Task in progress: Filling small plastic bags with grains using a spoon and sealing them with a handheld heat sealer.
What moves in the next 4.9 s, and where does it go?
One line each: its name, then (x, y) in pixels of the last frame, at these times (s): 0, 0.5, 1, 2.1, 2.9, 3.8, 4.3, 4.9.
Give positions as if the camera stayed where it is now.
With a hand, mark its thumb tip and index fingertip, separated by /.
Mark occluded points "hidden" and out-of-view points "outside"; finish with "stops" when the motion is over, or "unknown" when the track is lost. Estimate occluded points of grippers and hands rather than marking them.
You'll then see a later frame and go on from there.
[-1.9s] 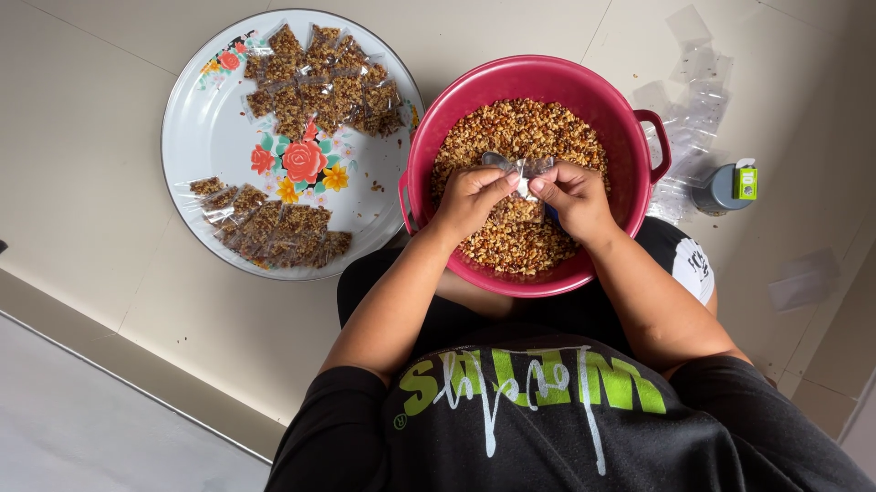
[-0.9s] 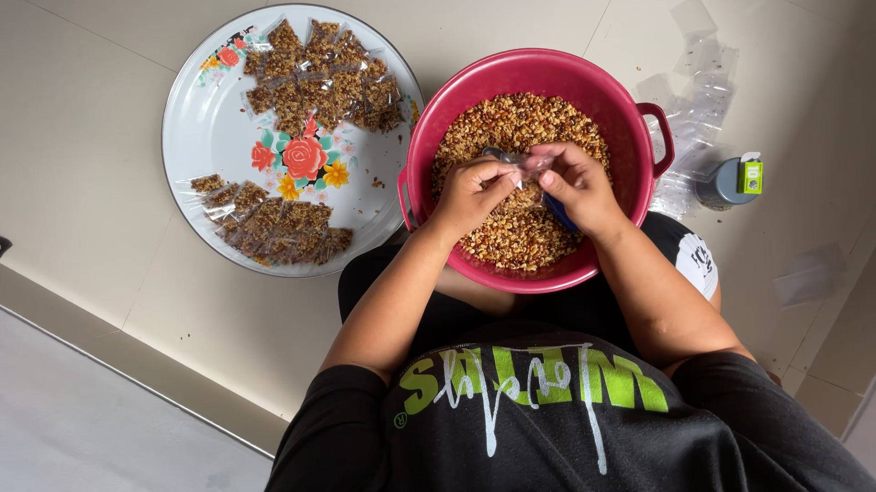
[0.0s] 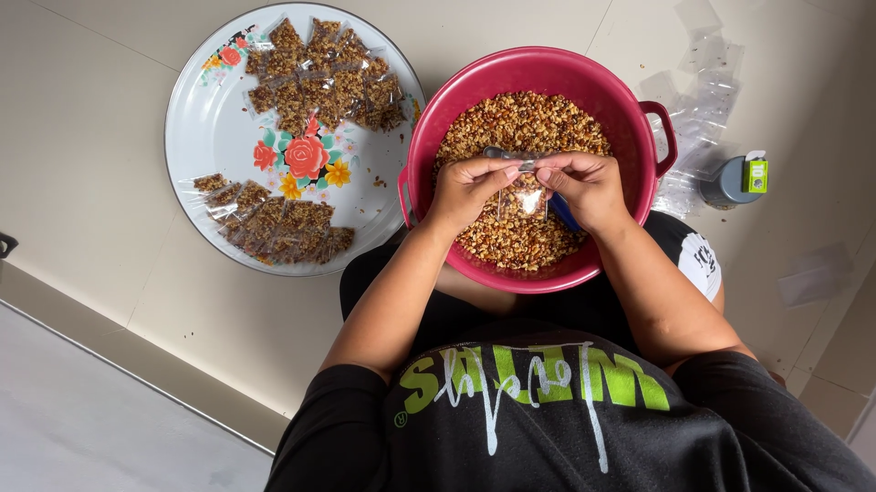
small clear plastic bag of grains: (523, 193) (527, 199) (523, 200) (522, 195) (518, 200) (511, 181) (509, 181) (520, 192)
blue handheld stapler-like sealer: (563, 212) (563, 212) (563, 212) (563, 212) hidden (549, 186) (563, 166) (565, 146)
left hand: (514, 172)/(520, 161) (509, 177)/(514, 170) (515, 180)/(515, 170) (513, 173)/(513, 172) (510, 171)/(517, 172) (506, 160)/(507, 152) (507, 165)/(501, 156) (517, 179)/(513, 167)
right hand: (541, 172)/(541, 164) (544, 175)/(547, 169) (534, 183)/(539, 173) (539, 173)/(543, 166) (531, 183)/(535, 182) (530, 200)/(559, 165) (556, 165)/(573, 157) (562, 141)/(554, 146)

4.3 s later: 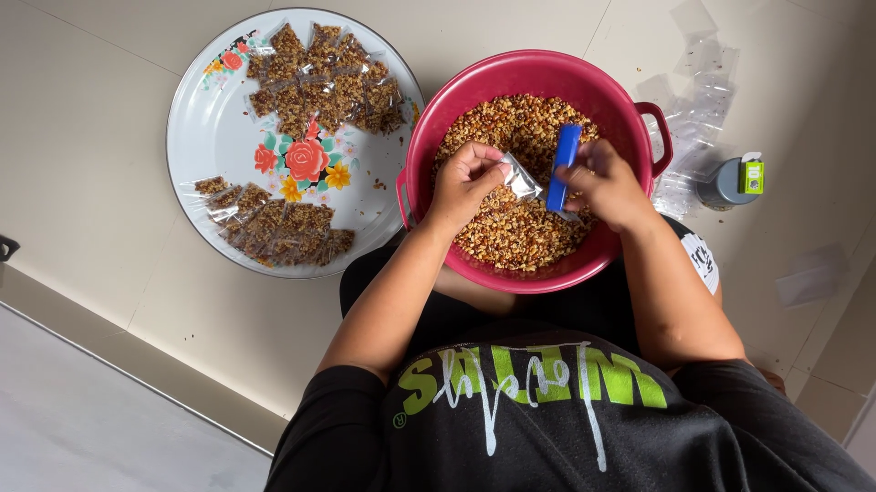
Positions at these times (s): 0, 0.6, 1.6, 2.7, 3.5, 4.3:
small clear plastic bag of grains: (509, 183) (520, 194) (498, 176) (521, 194) (523, 194) (527, 200)
blue handheld stapler-like sealer: (563, 168) (565, 148) (513, 126) (583, 142) (564, 146) (558, 151)
left hand: (508, 168)/(501, 158) (518, 181)/(513, 169) (491, 157)/(484, 150) (517, 181)/(516, 173) (519, 183)/(515, 169) (534, 182)/(527, 177)
right hand: (556, 167)/(573, 159) (561, 144)/(553, 148) (510, 140)/(538, 116) (553, 148)/(577, 134) (554, 135)/(550, 156) (534, 146)/(545, 152)

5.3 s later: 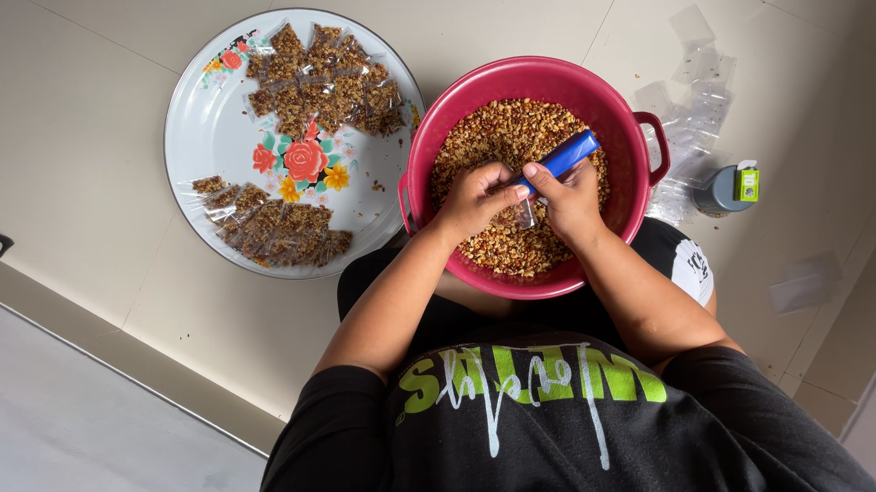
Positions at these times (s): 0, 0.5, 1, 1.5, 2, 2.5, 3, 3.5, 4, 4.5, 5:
small clear plastic bag of grains: (519, 210) (519, 210) (519, 189) (507, 179) stops
blue handheld stapler-like sealer: (558, 160) (559, 160) (576, 148) (579, 139) (561, 150) (559, 152) (555, 154) (553, 155) (554, 153) (554, 154) (564, 153)
left hand: (525, 189)/(519, 192) (523, 189)/(519, 192) (536, 203)/(531, 180) (517, 189)/(511, 175) (518, 190)/(511, 170) (524, 188)/(516, 173) (526, 197)/(515, 187) (522, 196)/(512, 186) (521, 196)/(515, 186) (534, 207)/(524, 187) (522, 194)/(517, 185)
right hand: (528, 164)/(539, 168) (526, 165)/(538, 168) (569, 139)/(562, 147) (560, 148)/(566, 143) (538, 162)/(548, 150) (534, 166)/(550, 150) (523, 174)/(542, 153) (526, 176)/(543, 154) (524, 173)/(544, 152) (534, 168)/(546, 155) (545, 171)/(552, 149)

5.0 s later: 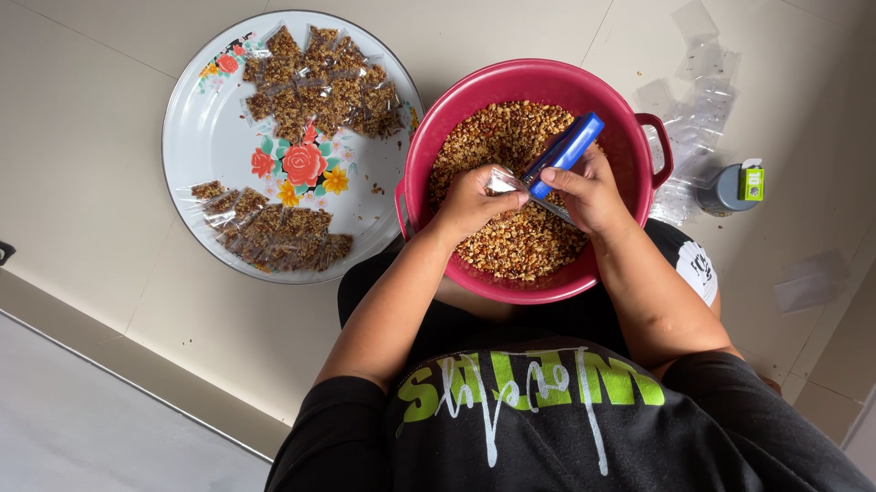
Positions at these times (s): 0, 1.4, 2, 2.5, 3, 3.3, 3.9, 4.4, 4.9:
small clear plastic bag of grains: (501, 183) (504, 183) (503, 183) (501, 174) (504, 163) (519, 169) (520, 166) (544, 148) (518, 165)
blue handheld stapler-like sealer: (565, 156) (558, 157) (559, 157) (591, 141) (548, 209) stops
left hand: (523, 198)/(518, 189) (528, 199)/(518, 189) (530, 201)/(522, 187) (518, 196)/(507, 166) (513, 184)/(502, 151) (517, 192)/(509, 160) (516, 182)/(510, 175) (511, 178)/(518, 158) (522, 181)/(517, 178)
right hand: (546, 175)/(554, 152) (530, 180)/(545, 163) (529, 179)/(546, 161) (584, 149)/(580, 148) (557, 237)/(566, 199) (520, 196)/(538, 183) (523, 177)/(535, 178) (542, 157)/(560, 153) (527, 174)/(537, 176)

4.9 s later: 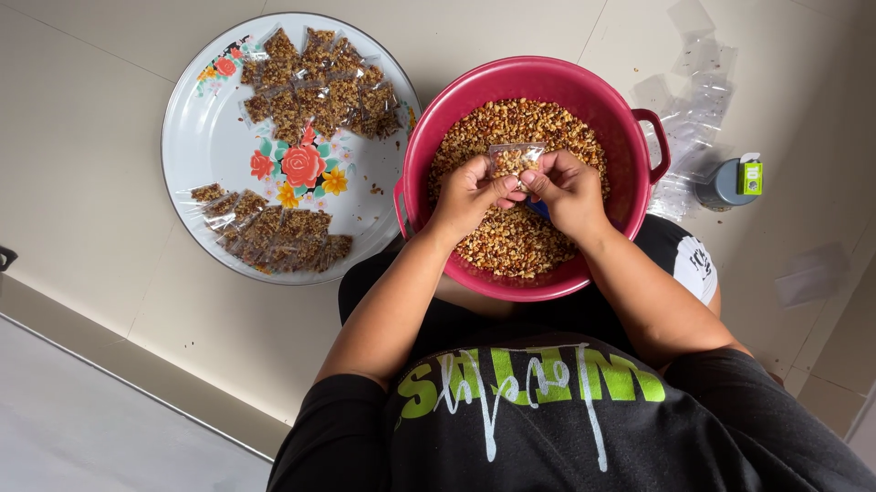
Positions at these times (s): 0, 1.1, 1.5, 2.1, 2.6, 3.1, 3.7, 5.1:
small clear plastic bag of grains: (515, 163) (526, 167) (521, 168) (524, 172) (524, 174) (527, 162) (313, 105) (322, 116)
left hand: (519, 179)/(514, 176) (522, 183)/(520, 183) (517, 177)/(515, 178) (521, 180)/(509, 156) (514, 178)/(511, 176) (497, 177)/(495, 164) (308, 109)/(303, 107) (317, 248)/(306, 225)
right hand: (524, 171)/(534, 174) (539, 164)/(539, 174) (525, 180)/(535, 179) (526, 174)/(532, 172) (537, 166)/(531, 173) (555, 159)/(543, 155) (546, 178)/(543, 172) (529, 184)/(526, 180)

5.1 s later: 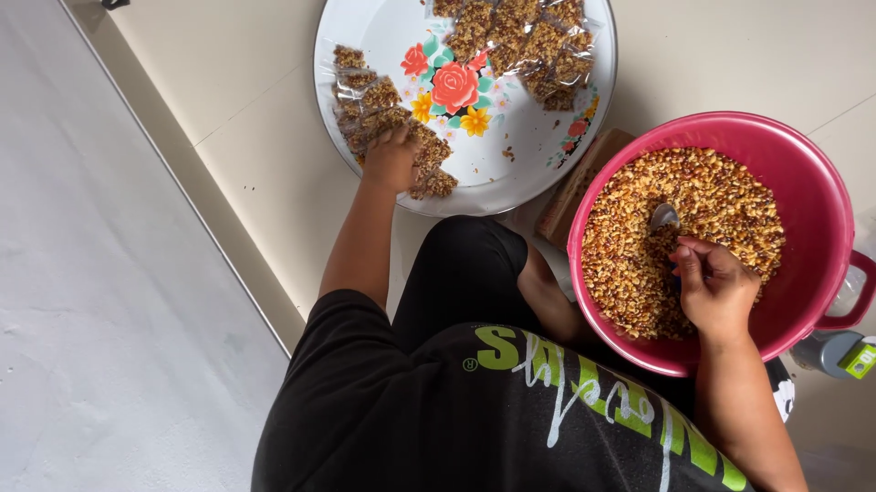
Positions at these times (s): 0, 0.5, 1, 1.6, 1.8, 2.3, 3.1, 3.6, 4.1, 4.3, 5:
small clear plastic bag of grains: (397, 128) (393, 134) (537, 224) (709, 269) (704, 261) (689, 254) (692, 258) (702, 254) (701, 258) (705, 260) (689, 266)
left hand: (415, 170)/(418, 142) (401, 151)/(398, 152) (530, 201)/(542, 201) (717, 273)/(715, 261) (697, 258)/(703, 257) (683, 250)/(686, 249) (679, 252)/(678, 253) (693, 252)/(698, 251) (689, 256)/(694, 251) stops
right hand: (686, 248)/(683, 241) (684, 247)/(682, 241) (671, 270)/(674, 261) (705, 268)/(713, 260) (700, 260)/(701, 262) (681, 255)/(684, 257) (681, 259)/(684, 267) (658, 270)/(671, 252) (654, 270)/(661, 250) (652, 266)/(661, 246) (686, 261)/(694, 256)

